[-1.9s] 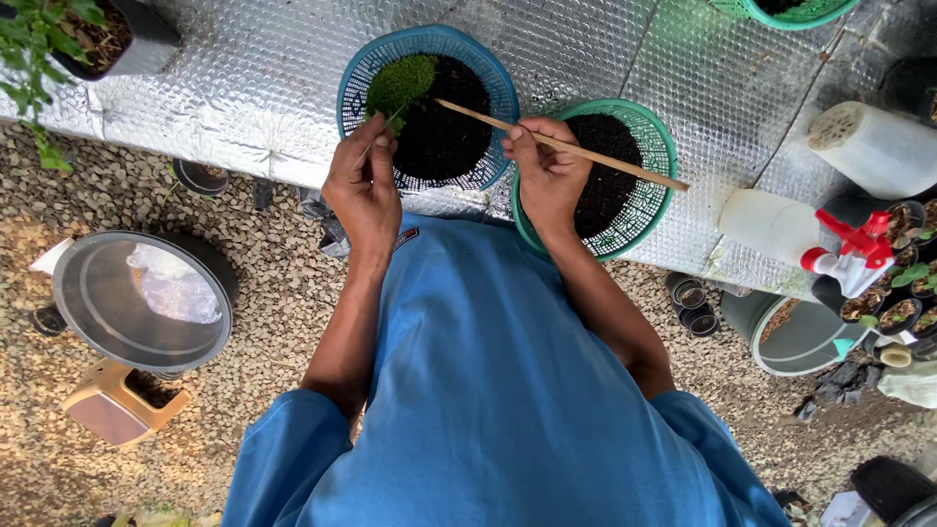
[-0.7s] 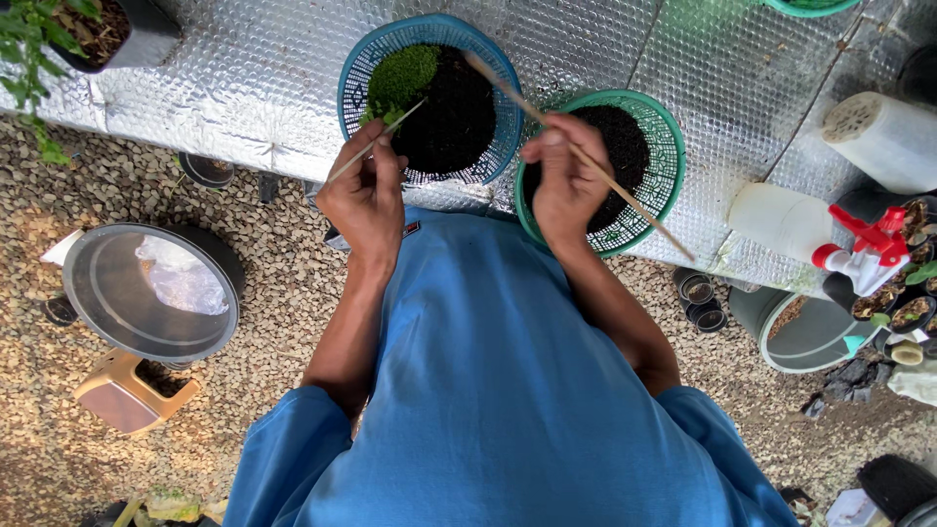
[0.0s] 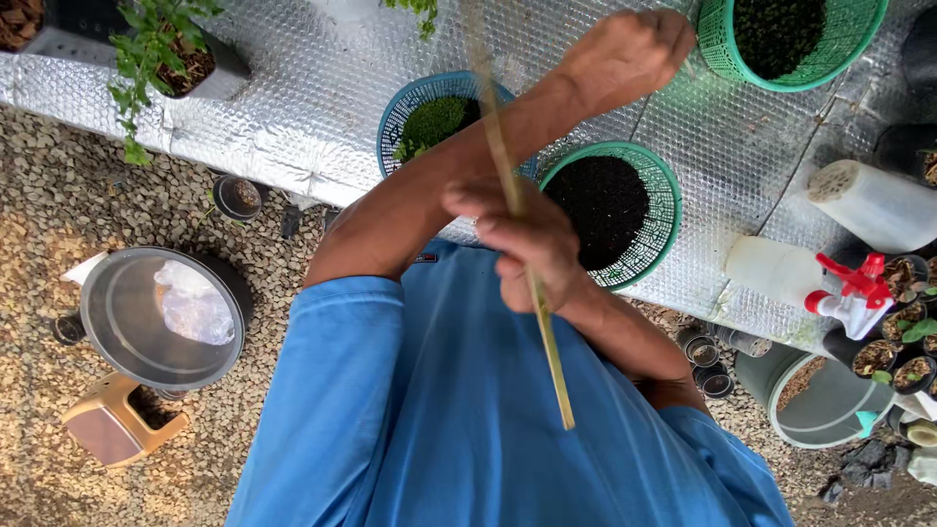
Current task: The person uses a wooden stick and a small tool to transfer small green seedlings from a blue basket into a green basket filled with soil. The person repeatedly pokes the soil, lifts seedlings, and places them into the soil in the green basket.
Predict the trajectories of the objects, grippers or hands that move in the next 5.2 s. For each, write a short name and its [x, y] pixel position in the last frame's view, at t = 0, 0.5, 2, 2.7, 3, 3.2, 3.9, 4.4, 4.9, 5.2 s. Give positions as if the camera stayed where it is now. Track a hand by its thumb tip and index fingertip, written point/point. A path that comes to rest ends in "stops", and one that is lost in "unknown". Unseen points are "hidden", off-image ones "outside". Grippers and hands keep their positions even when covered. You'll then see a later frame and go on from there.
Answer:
long wooden stick: [515, 205] [658, 174] [556, 196] [553, 197] [552, 194] [552, 195] [559, 196] [604, 212] [761, 286] [724, 278]
small thin pale pick: [460, 160] [501, 145] [410, 172] [411, 172] [410, 171] [408, 173] [405, 174] [405, 183] [502, 216] [549, 216]
tiny green seedling: hidden hidden hidden hidden hidden hidden hidden [455, 159] [566, 201] [605, 202]
left hand: [663, 28]/[671, 12] [510, 148]/[512, 126] [414, 170]/[411, 163] [415, 170]/[411, 162] [416, 169]/[412, 162] [414, 170]/[410, 162] [411, 172]/[409, 164] [408, 182]/[405, 173] [505, 218]/[501, 207] [554, 218]/[551, 209]
right hand: [501, 271]/[476, 232] [663, 193]/[646, 145] [516, 179]/[519, 176] [515, 179]/[518, 175] [513, 179]/[517, 176] [513, 180]/[516, 177] [519, 180]/[522, 176] [568, 191]/[572, 187] [725, 256]/[734, 259] [682, 249]/[693, 249]

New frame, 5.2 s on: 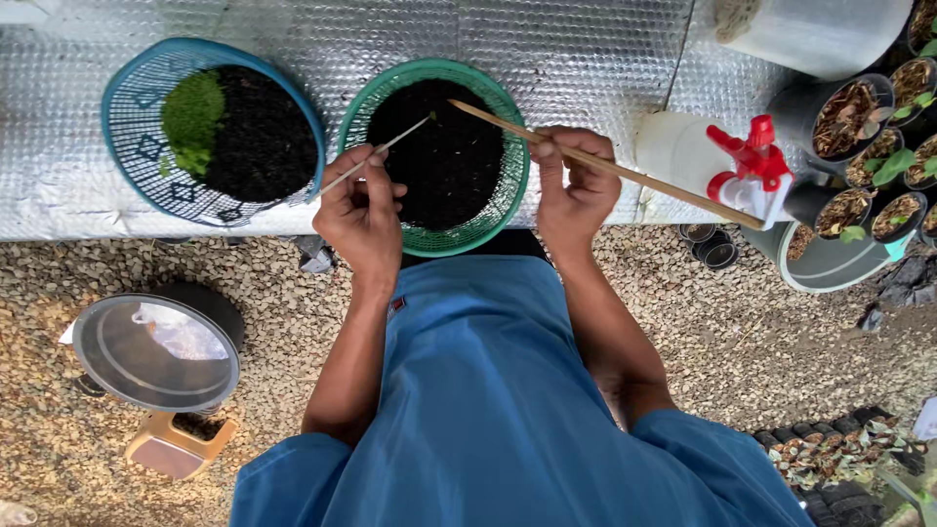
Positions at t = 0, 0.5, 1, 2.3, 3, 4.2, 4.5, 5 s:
long wooden stick: [605, 164] [589, 156] [587, 168] [580, 173] [581, 172] [583, 173] [579, 173] [573, 173]
small thin pale pick: [369, 158] [382, 137] [386, 133] stops
tiny green seedling: [432, 116] [441, 95] [442, 91] [441, 92] [438, 89] hidden hidden hidden
left hand: [373, 159]/[369, 148] [387, 136]/[382, 127] [392, 134]/[386, 121] stops
right hand: [547, 143]/[559, 139] [526, 132]/[542, 127] [529, 137]/[543, 137] [519, 139]/[533, 139] [522, 140]/[535, 140] [524, 141]/[537, 141] [519, 141]/[533, 140] [517, 141]/[529, 140]

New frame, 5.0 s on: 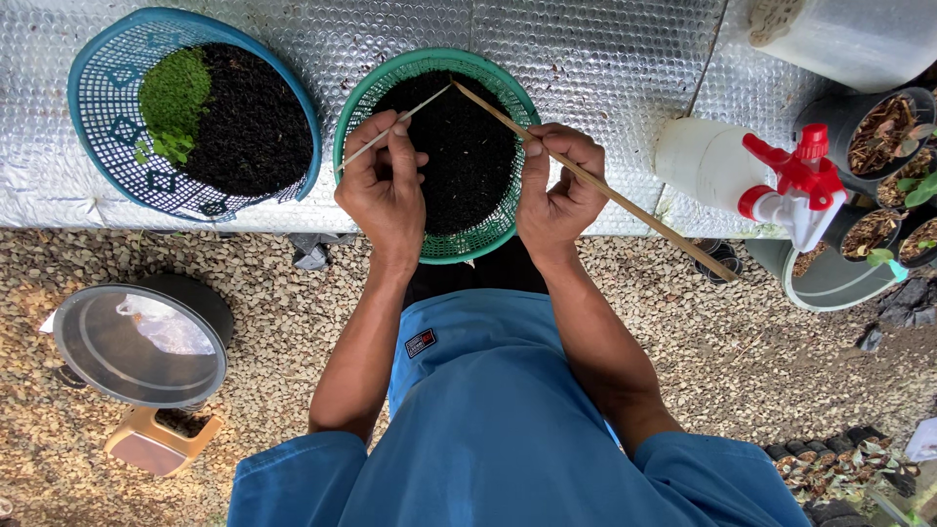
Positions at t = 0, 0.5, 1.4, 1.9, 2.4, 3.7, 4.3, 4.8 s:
long wooden stick: [593, 180] [591, 180] [599, 172] [600, 172] [605, 161] [610, 158] [568, 239] [571, 284]
small thin pale pick: [394, 127] [394, 131] [397, 130] [399, 132] [398, 132] [390, 132] [411, 185] [424, 225]
left hand: [400, 130]/[396, 116] [401, 133]/[395, 118] [407, 130]/[403, 114] [409, 134]/[403, 118] [407, 131]/[400, 117] [399, 134]/[392, 121] [410, 189]/[410, 177] [418, 229]/[419, 218]
right hand: [533, 143]/[547, 143] [533, 142]/[546, 141] [535, 136]/[549, 135] [536, 135]/[549, 135] [542, 128]/[552, 125] [548, 126]/[558, 126] [537, 206]/[538, 207] [537, 265]/[541, 262]

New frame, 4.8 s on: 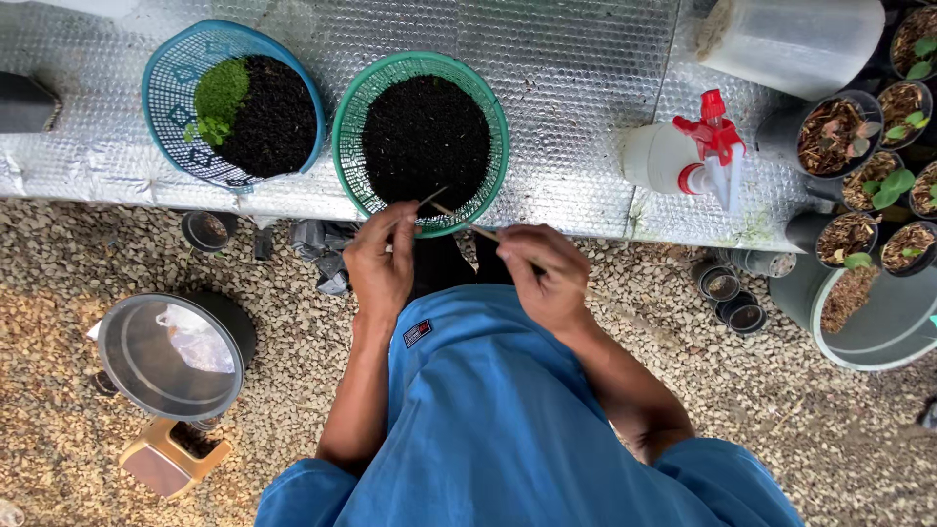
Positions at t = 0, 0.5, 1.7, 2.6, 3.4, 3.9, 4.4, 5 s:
long wooden stick: [536, 262] [556, 258] [362, 165] [349, 164] stops
small thin pale pick: [410, 209] [350, 208] [196, 114] stops
left hand: [404, 212]/[406, 203] [351, 214]/[349, 205] [202, 114]/[193, 105] [203, 116]/[196, 110] stops
right hand: [505, 245]/[507, 240] [507, 230]/[510, 223] [317, 146]/[320, 139] [306, 145]/[309, 138] stops

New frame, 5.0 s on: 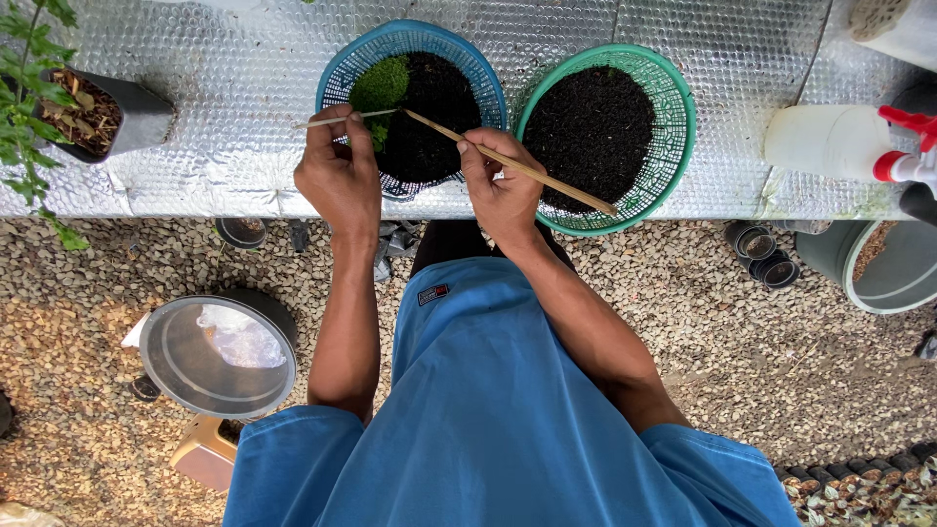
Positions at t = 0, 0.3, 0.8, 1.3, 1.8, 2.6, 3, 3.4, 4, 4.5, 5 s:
long wooden stick: [511, 162] [519, 163] [509, 160] [506, 162] [509, 162] [614, 205] [732, 219] [724, 177] [719, 173] [716, 176] [718, 185]
small thin pale pick: [346, 119] [345, 119] [345, 116] [341, 115] [340, 114] [362, 115] [484, 123] [536, 103] [530, 97] [546, 91] [551, 93]
tiny green seedling: hidden hidden hidden hidden hidden [430, 109] [564, 126] [605, 105] [597, 94] [611, 89] [615, 89]
left hand: [351, 116]/[348, 111] [349, 115]/[346, 110] [348, 114]/[345, 107] [346, 111]/[343, 106] [342, 112]/[340, 105] [354, 117]/[355, 109] [488, 124]/[485, 115] [538, 103]/[537, 93] [535, 94]/[534, 86] [550, 85]/[550, 75] [555, 89]/[555, 81]
right hand: [464, 144]/[465, 139] [470, 145]/[471, 138] [463, 144]/[464, 137] [461, 145]/[463, 138] [463, 145]/[464, 139] [565, 180]/[572, 174] [694, 186]/[697, 187] [687, 151]/[691, 152] [681, 146]/[685, 146] [680, 147]/[684, 148] [677, 153]/[682, 154]

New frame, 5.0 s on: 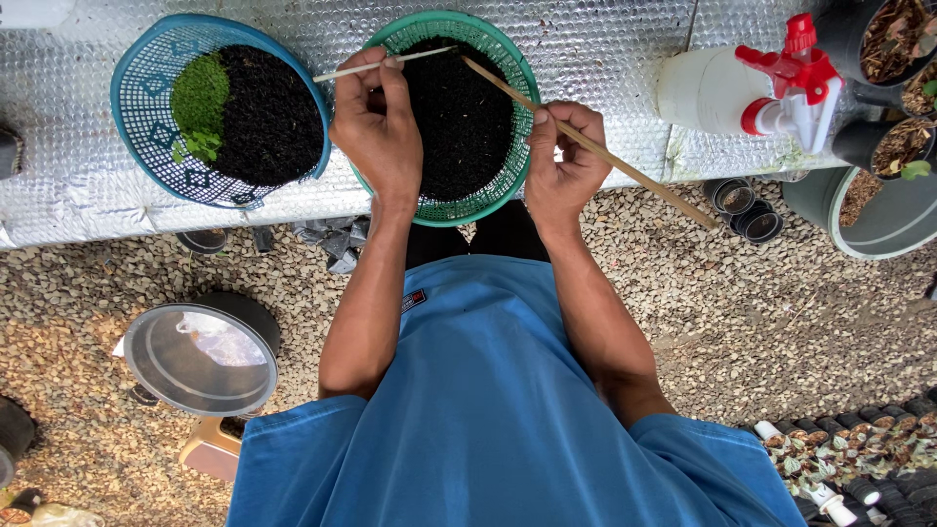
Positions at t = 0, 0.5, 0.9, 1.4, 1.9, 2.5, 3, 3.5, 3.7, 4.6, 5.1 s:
long wooden stick: [590, 143] [584, 133] [591, 133] [586, 130] [589, 129] [585, 126] [590, 129] [563, 138] [455, 120] [386, 128] [379, 140]
small thin pale pick: [384, 63] [379, 74] [391, 72] [402, 77] [401, 77] [393, 81] [390, 88] [194, 186] [134, 175] [152, 87] [166, 104]
left hand: [387, 58]/[384, 49] [386, 73]/[381, 64] [401, 71]/[394, 61] [411, 75]/[402, 62] [410, 78]/[402, 65] [402, 80]/[395, 71] [396, 84]/[390, 74] [195, 182]/[187, 178] [141, 166]/[132, 163] [158, 88]/[151, 80] [173, 99]/[167, 91]
right hand: [541, 113]/[547, 113] [538, 106]/[544, 106] [541, 105]/[546, 105] [539, 103]/[545, 102] [541, 102]/[545, 101] [540, 98]/[544, 99] [546, 102]/[550, 102] [517, 118]/[525, 115] [403, 111]/[408, 103] [328, 115]/[332, 108] [323, 122]/[324, 115]

